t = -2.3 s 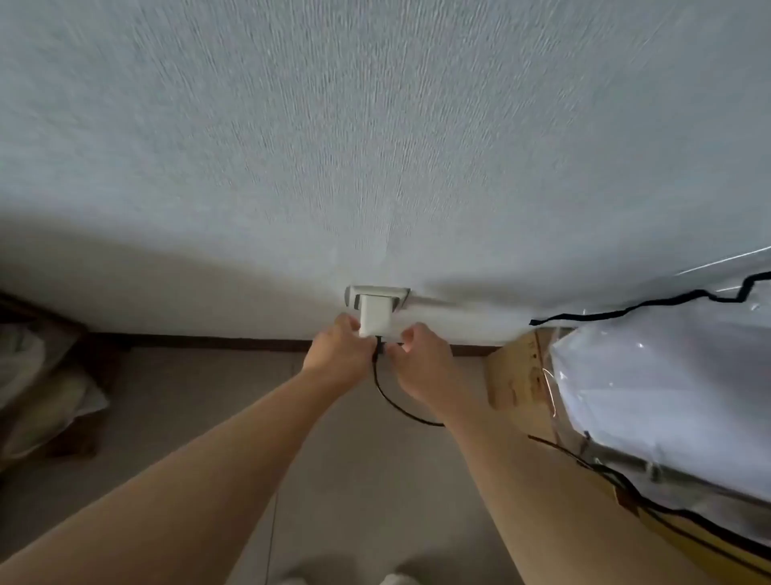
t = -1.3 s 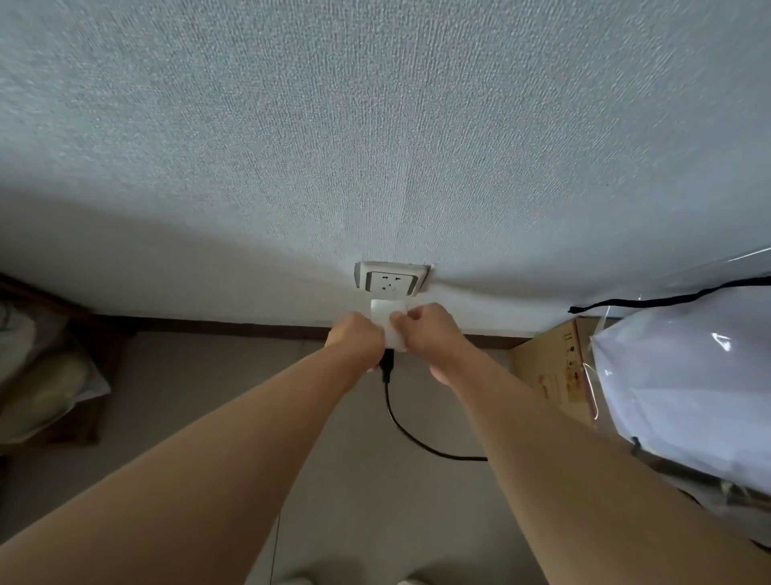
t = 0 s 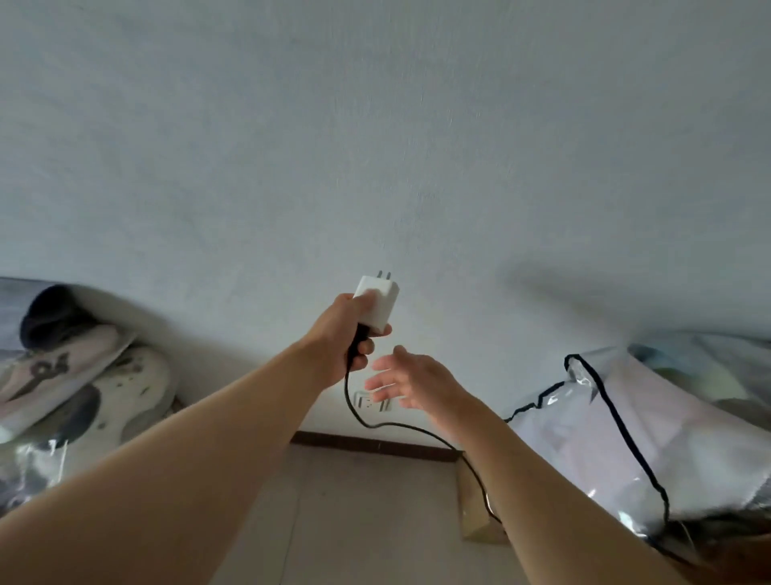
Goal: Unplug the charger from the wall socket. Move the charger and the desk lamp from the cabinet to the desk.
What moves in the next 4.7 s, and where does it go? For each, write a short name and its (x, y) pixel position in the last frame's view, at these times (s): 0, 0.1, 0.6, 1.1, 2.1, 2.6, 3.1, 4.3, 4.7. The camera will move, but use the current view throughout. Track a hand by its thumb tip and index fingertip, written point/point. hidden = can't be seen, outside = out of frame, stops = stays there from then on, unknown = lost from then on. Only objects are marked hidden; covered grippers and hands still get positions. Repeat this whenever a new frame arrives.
white USB charger: (376, 302) (369, 294) (208, 359) (410, 513) hidden hidden hidden outside outside
black power cable: (416, 429) (370, 437) (328, 524) hidden hidden hidden hidden hidden outside
left hand: (369, 298)/(376, 305) (363, 288)/(375, 301) (198, 387)/(232, 379) unknown
right hand: (392, 347)/(368, 369) (365, 391)/(347, 406) (483, 469)/(464, 510) unknown

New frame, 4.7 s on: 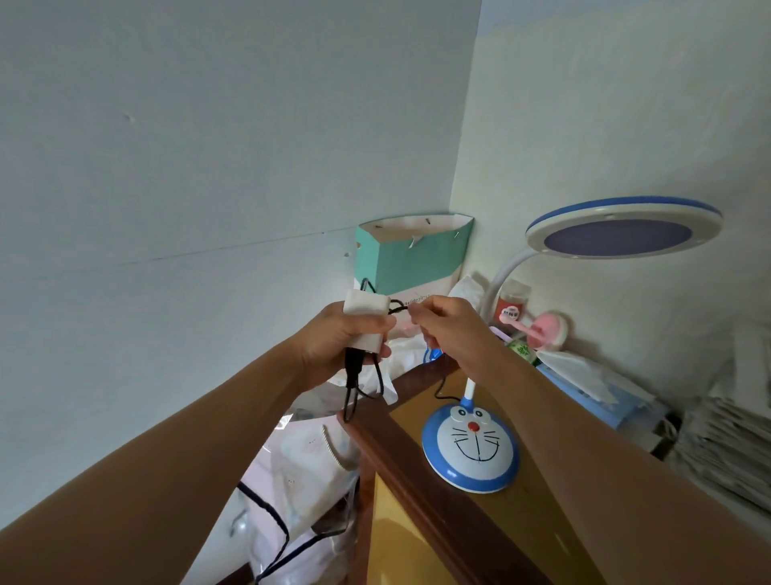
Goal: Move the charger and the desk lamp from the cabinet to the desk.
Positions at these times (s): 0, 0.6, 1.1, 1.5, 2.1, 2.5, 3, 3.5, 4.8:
white USB charger: (365, 320) (382, 347) (422, 352) (413, 353) (416, 356) (421, 359) (456, 420) outside hidden
black power cable: (378, 374) (412, 315) (419, 309) (410, 316) (414, 319) (419, 322) (455, 367) (538, 544) hidden
blue and white Doraemon desk lamp: (471, 446) (471, 446) (471, 446) (471, 446) (468, 445) (469, 468) (525, 584) outside hidden
left hand: (396, 328)/(394, 319) (404, 359)/(411, 346) (439, 365)/(440, 350) (437, 359)/(429, 346) (439, 354)/(435, 350) (446, 355)/(442, 352) (494, 423)/(485, 421) outside unknown
right hand: (409, 306)/(409, 325) (457, 309)/(457, 309) (454, 297)/(447, 299) (480, 331)/(488, 338) (473, 340)/(480, 345) (486, 356)/(495, 356) (553, 411)/(562, 419) outside unknown

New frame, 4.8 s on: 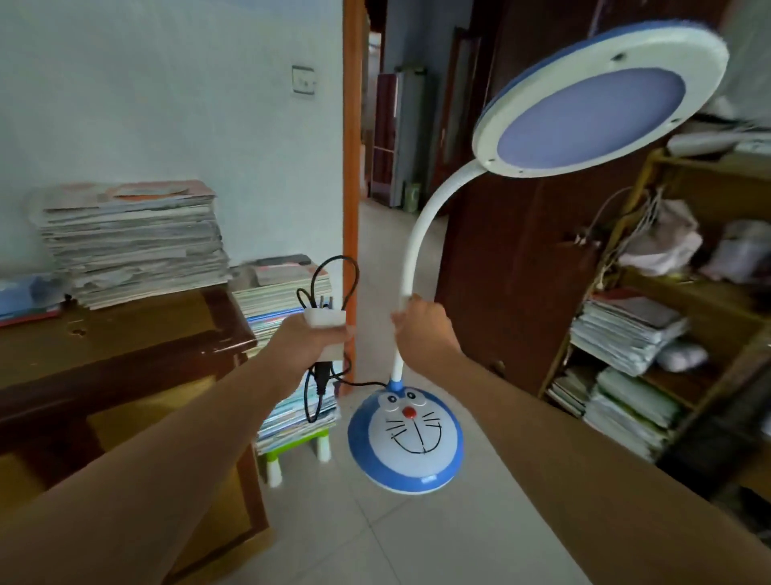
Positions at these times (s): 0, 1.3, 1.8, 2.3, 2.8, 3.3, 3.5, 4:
white USB charger: (325, 333) (732, 324) outside outside outside outside outside outside
black power cable: (314, 293) (731, 291) outside outside outside outside outside outside
blue and white Doraemon desk lamp: (406, 438) outside outside outside outside outside outside outside
left hand: (354, 331)/(348, 326) (762, 335)/(756, 332) outside outside outside outside outside outside
right hand: (400, 312)/(402, 315) outside outside outside outside outside outside outside

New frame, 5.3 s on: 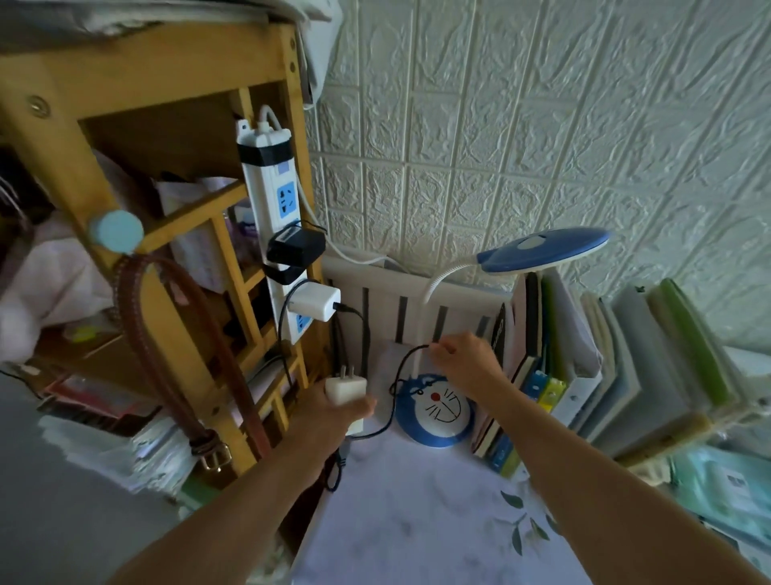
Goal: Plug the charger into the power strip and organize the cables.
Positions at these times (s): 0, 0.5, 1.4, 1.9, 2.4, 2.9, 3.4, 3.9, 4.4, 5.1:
white USB charger: (347, 402) (350, 364) (328, 314) (298, 268) (292, 226) (304, 222) (338, 203) (325, 213) (320, 214) (312, 210)
black power cable: (395, 386) (374, 453) (395, 278) (385, 256) (419, 276) (340, 419) (370, 431) (392, 403) (388, 401) (381, 398)
left hand: (376, 398)/(358, 384) (376, 355)/(368, 351) (349, 297)/(336, 284) (317, 241)/(305, 227) (301, 187)/(299, 177) (287, 182)/(303, 176) (269, 221)/(261, 197) (270, 227)/(268, 200) (268, 232)/(272, 203) (274, 219)/(275, 194)
right hand: (433, 343)/(438, 366) (385, 303)/(374, 334) (431, 244)/(423, 245) (447, 259)/(441, 239) (446, 299)/(425, 284) (291, 239)/(304, 228) (336, 193)/(347, 178) (320, 203)/(326, 186) (320, 208)/(325, 194) (310, 201)/(318, 190)

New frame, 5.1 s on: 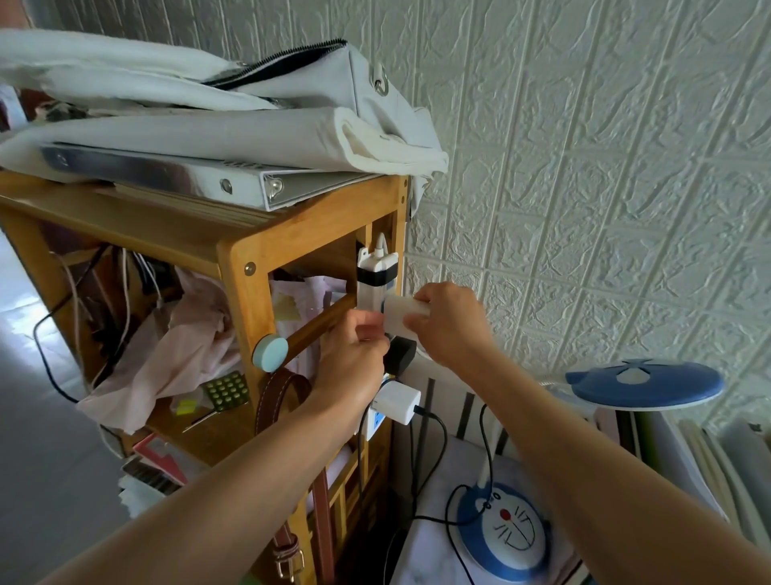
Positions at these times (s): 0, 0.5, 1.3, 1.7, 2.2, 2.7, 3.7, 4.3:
black power cable: (461, 522) (460, 521) (485, 474) (484, 469) (486, 511) (486, 511) (439, 533) (440, 559)
left hand: (381, 333)/(384, 311) (383, 340)/(386, 316) (419, 345)/(435, 317) (417, 345)/(430, 315) (418, 345)/(441, 310) (432, 514)/(451, 449) (400, 570)/(415, 537) (362, 558)/(374, 542)
right hand: (409, 314)/(415, 302) (404, 318)/(415, 299) (455, 333)/(452, 329) (456, 329)/(449, 327) (443, 367)/(473, 319) (480, 498)/(500, 435) (448, 529)/(439, 516) (446, 571)/(451, 543)

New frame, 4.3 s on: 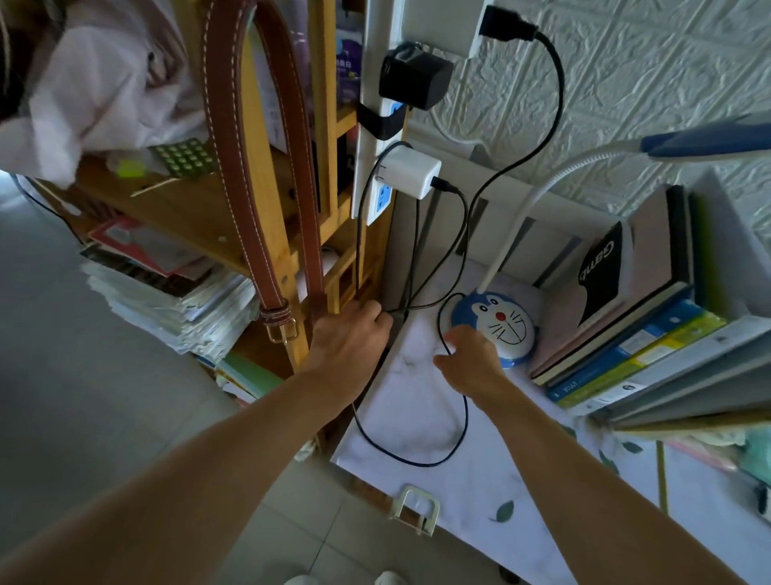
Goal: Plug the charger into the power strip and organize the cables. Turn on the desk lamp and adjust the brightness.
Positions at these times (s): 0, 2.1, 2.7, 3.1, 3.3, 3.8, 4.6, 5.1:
black power cable: (442, 338) (423, 309) (441, 277) (465, 222) stops
left hand: (360, 335)/(372, 324) (361, 370)/(380, 354) (366, 360)/(379, 336) (467, 359)/(473, 305) (485, 364)/(473, 308) (478, 362)/(461, 308) (455, 360)/(464, 308) (446, 361)/(468, 310)
right hand: (441, 354)/(447, 334) (432, 310)/(416, 303) (444, 292)/(429, 282) (504, 304)/(517, 287) (508, 301)/(514, 291) (493, 302)/(509, 300) (477, 342)/(492, 303) (470, 356)/(486, 308)

